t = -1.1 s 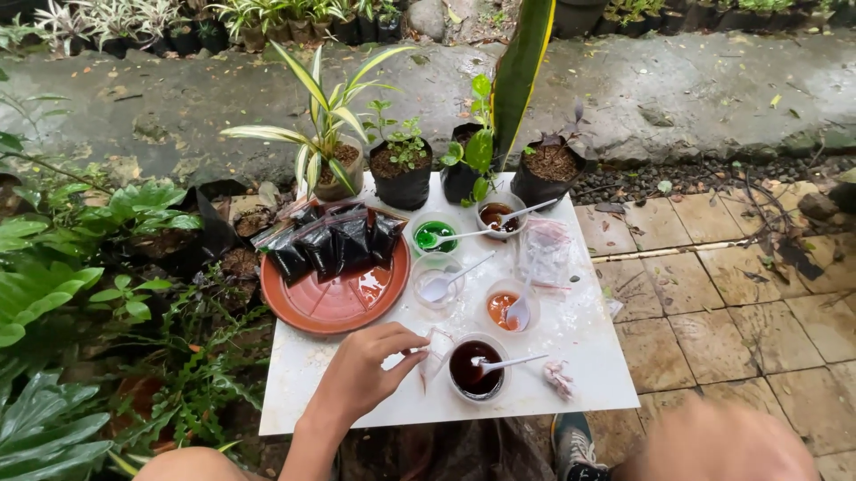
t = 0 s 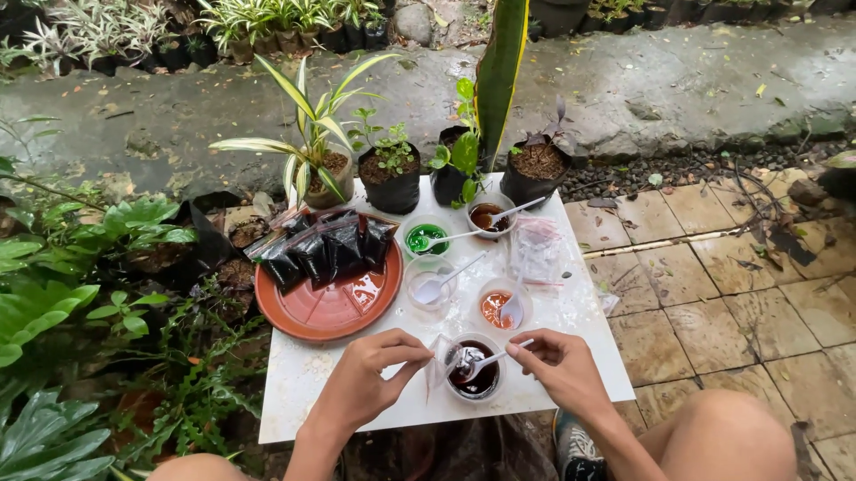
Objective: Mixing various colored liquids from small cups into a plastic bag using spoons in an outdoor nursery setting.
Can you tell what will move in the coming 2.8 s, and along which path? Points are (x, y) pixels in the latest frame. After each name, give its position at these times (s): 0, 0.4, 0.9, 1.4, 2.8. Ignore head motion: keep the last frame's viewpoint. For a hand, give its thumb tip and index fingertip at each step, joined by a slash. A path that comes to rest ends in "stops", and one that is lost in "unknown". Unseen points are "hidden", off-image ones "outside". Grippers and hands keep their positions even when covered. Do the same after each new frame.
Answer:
white plastic spoon: (494, 358) (497, 352) (505, 348) (519, 330) (478, 342)
left hand: (427, 366)/(435, 357) (431, 363)/(434, 356) (433, 360)/(436, 351) (432, 364)/(438, 332) (431, 354)/(437, 330)
right hand: (507, 348)/(506, 346) (507, 341)/(502, 346) (521, 333)/(513, 339) (554, 317)/(544, 321) (512, 357)/(501, 347)

